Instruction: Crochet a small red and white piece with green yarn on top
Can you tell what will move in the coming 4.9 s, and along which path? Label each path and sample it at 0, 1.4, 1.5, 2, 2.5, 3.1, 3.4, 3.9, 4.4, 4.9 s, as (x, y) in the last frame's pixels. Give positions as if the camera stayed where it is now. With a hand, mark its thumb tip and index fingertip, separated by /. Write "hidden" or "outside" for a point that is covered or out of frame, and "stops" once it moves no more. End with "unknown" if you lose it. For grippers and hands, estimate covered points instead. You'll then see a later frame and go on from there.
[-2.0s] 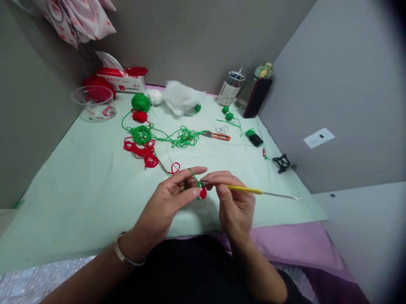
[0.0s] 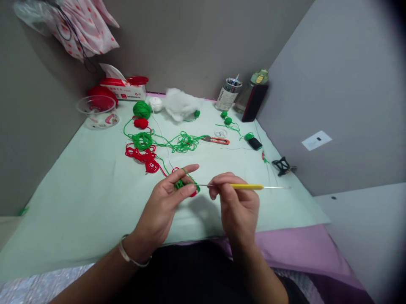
yellow-handled crochet hook: (246, 187) (234, 206) (238, 204) (231, 205) (246, 183) (280, 176) (294, 169) (252, 191) (258, 191) (251, 192)
small red, white and green crochet piece: (192, 189) (196, 195) (197, 196) (195, 196) (194, 199) (291, 192) (309, 187) (224, 209) (223, 197) (212, 200)
green yarn strand: (187, 173) (193, 173) (192, 173) (189, 173) (193, 176) (201, 174) (182, 159) (194, 175) (206, 166) (198, 166)
left hand: (200, 183)/(198, 166) (207, 184)/(201, 165) (206, 183)/(201, 163) (205, 186)/(197, 164) (206, 188)/(204, 171) (144, 168)/(149, 167) unknown
right hand: (217, 183)/(208, 183) (207, 189)/(201, 180) (211, 187)/(205, 181) (206, 190)/(201, 183) (224, 180)/(216, 183) (289, 172)/(288, 172) (308, 170)/(309, 169) (222, 184)/(213, 185) (227, 181)/(220, 179) (222, 180)/(215, 177)

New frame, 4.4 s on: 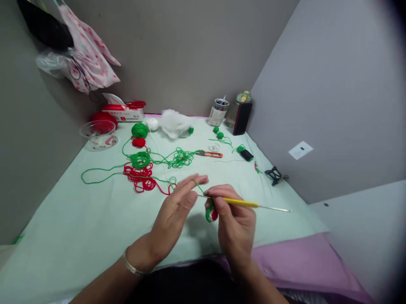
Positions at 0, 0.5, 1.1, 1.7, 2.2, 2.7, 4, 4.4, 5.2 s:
yellow-handled crochet hook: (242, 203) (236, 205) (235, 213) (217, 240) (234, 206) (232, 223) (214, 206) (173, 203) hidden
small red, white and green crochet piece: (212, 212) (202, 215) (191, 213) (194, 215) (198, 217) (191, 216) (184, 207) (154, 199) hidden
orange thread snips: (209, 154) (209, 154) (209, 154) (209, 154) (209, 154) (209, 154) (209, 154) (206, 153) (182, 179)
green yarn strand: (195, 183) (189, 183) (191, 190) (190, 189) (191, 191) (192, 193) (179, 187) (147, 179) hidden
left hand: (199, 190)/(208, 181) (207, 199)/(201, 175) (201, 197)/(204, 183) (203, 201)/(198, 180) (207, 208)/(204, 189) (200, 198)/(201, 184) (189, 191)/(188, 182) (154, 185)/(151, 174) unknown
right hand: (215, 196)/(208, 194) (210, 195)/(204, 192) (208, 202)/(203, 196) (204, 207)/(197, 199) (210, 201)/(203, 200) (209, 206)/(201, 198) (195, 200)/(186, 190) (212, 157)/(206, 156) (186, 179)/(181, 179)

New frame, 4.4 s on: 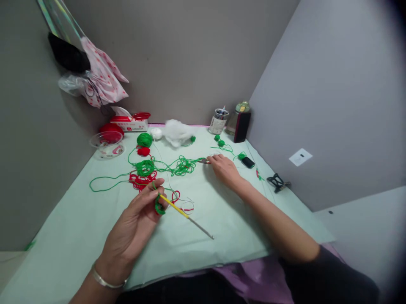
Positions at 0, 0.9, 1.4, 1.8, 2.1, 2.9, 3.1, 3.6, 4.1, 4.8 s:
yellow-handled crochet hook: (178, 209) hidden hidden hidden (141, 231) (207, 210) (211, 209) (215, 213) (233, 190) (228, 229)
small red, white and green crochet piece: (160, 205) hidden hidden hidden (129, 216) (182, 209) (182, 213) (182, 214) (185, 219) (182, 210)
orange thread snips: (208, 160) (186, 186) (153, 201) (153, 201) (185, 185) (193, 188) stops
green yarn strand: (154, 186) hidden hidden hidden (149, 217) (184, 194) (189, 199) (188, 195) (185, 199) (173, 196)
right hand: (215, 164)/(208, 163) (189, 186)/(185, 186) (150, 209)/(152, 201) (141, 211)/(143, 202) (177, 195)/(179, 178) (191, 201)/(181, 188) (194, 199)/(187, 190) (196, 202)/(188, 199) (218, 185)/(208, 192) (201, 220)/(192, 220)

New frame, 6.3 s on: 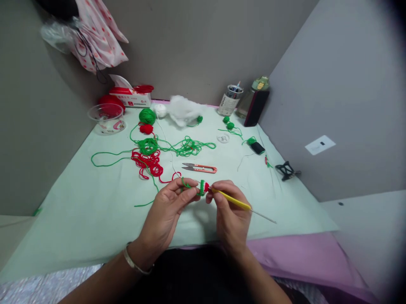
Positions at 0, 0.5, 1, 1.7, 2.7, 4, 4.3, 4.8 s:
yellow-handled crochet hook: (235, 201) (236, 199) (228, 196) (225, 193) (237, 207) (238, 205) (235, 197) (232, 199)
small red, white and green crochet piece: (204, 187) (201, 191) (202, 195) (201, 196) (203, 206) (207, 199) (209, 200) (204, 202)
green yarn strand: (185, 183) (185, 182) (181, 180) (189, 186) (198, 188) hidden hidden hidden
left hand: (203, 187)/(197, 184) (200, 189)/(197, 184) (206, 199)/(190, 161) (202, 194)/(203, 171) (210, 201)/(208, 195) (207, 199)/(202, 194) (208, 201)/(200, 200) (205, 191)/(204, 189)
right hand: (214, 191)/(213, 187) (215, 194)/(213, 190) (214, 192)/(208, 191) (215, 190)/(208, 191) (213, 201)/(204, 200) (212, 192)/(206, 187) (214, 187)/(207, 185) (207, 195)/(205, 194)

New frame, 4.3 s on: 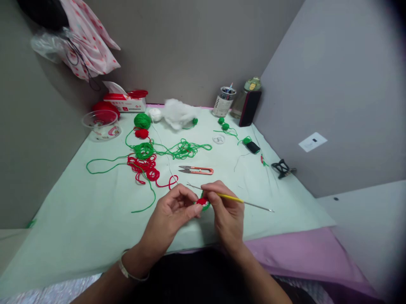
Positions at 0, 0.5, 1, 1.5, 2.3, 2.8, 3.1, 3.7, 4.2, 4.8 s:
yellow-handled crochet hook: (230, 198) (227, 200) (230, 204) (217, 196) (219, 194) (231, 192) (227, 188) (229, 199) (232, 207) (241, 210)
small red, white and green crochet piece: (204, 202) (199, 204) (199, 204) (201, 207) (203, 207) (219, 206) (203, 194) (200, 198) (199, 196) (210, 203)
green yarn strand: hidden hidden (192, 213) (190, 209) (199, 225) (182, 197) (197, 217) (197, 220) (196, 221) (180, 225)
left hand: (203, 203)/(195, 203) (200, 194)/(199, 191) (203, 196)/(199, 195) (199, 195)/(195, 202) (190, 197)/(193, 190) (161, 174)/(162, 170) (187, 199)/(191, 195) (193, 192)/(198, 194) (194, 196)/(197, 195) (158, 156)/(173, 181)
right hand: (208, 189)/(202, 187) (202, 197)/(200, 197) (201, 198)/(200, 197) (207, 199)/(205, 198) (209, 199)/(207, 199) (220, 197)/(218, 197) (210, 187)/(208, 186) (202, 189)/(201, 195) (203, 197)/(200, 195) (212, 204)/(218, 206)

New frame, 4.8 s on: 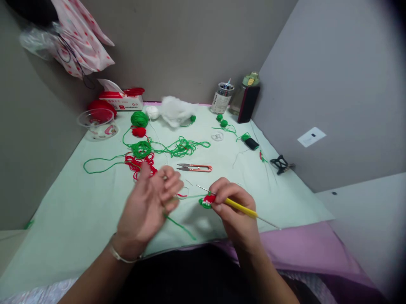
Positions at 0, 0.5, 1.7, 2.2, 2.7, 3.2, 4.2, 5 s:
yellow-handled crochet hook: (239, 207) (237, 219) (233, 258) (244, 233) (246, 231) (247, 232) (244, 250) (227, 270)
small red, white and green crochet piece: (208, 201) (201, 205) (194, 198) (198, 201) (197, 199) (192, 195) stops
green yarn strand: (178, 223) (191, 188) (182, 184) (188, 185) (188, 185) (181, 185) (175, 197) (178, 186)
left hand: (155, 155)/(171, 180) (203, 206)/(207, 190) (195, 196)/(193, 173) (204, 201)/(202, 181) (200, 200)/(198, 181) (191, 196)/(197, 175) (183, 195)/(198, 184) (191, 197)/(192, 175)
right hand: (210, 202)/(216, 204) (204, 207)/(204, 212) (203, 217)/(193, 212) (214, 212)/(202, 202) (215, 210)/(205, 202) (215, 215)/(204, 207) (211, 222)/(197, 217) (194, 218)/(190, 204)

